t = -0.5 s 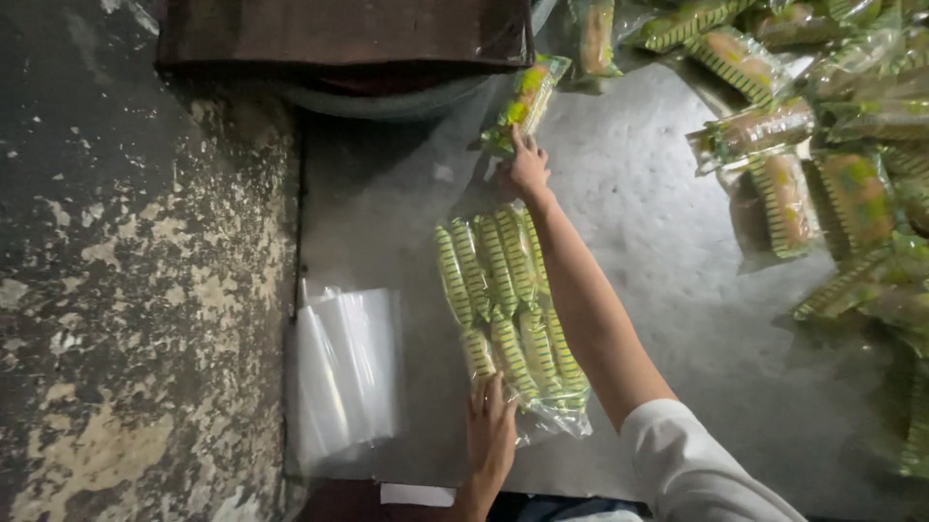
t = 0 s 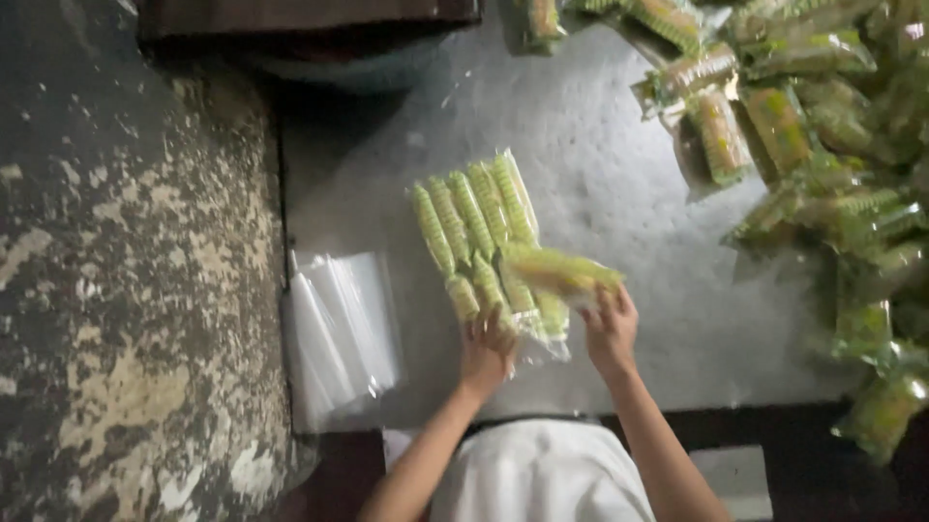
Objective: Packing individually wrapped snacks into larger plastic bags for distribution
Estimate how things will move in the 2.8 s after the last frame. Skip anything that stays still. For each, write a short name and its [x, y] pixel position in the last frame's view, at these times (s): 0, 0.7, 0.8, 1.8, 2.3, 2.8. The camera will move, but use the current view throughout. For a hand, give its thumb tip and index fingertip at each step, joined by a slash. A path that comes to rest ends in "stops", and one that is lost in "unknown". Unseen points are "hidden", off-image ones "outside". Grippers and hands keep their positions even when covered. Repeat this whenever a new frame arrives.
green wrapped snack: [560, 271] [539, 372] [542, 369] [523, 341] [533, 358] [516, 345]
clear plastic bag filled with snacks: [489, 254] [489, 252] [490, 248] [487, 244] [464, 317] [456, 309]
left hand: [520, 337]/[511, 333] [503, 324]/[514, 317] [504, 324]/[515, 318] [516, 332]/[525, 312] [528, 383]/[536, 315] [527, 377]/[534, 311]
right hand: [592, 281]/[596, 271] [560, 419]/[570, 399] [564, 414]/[573, 398] [531, 375]/[540, 342] [553, 396]/[552, 350] [526, 363]/[524, 329]

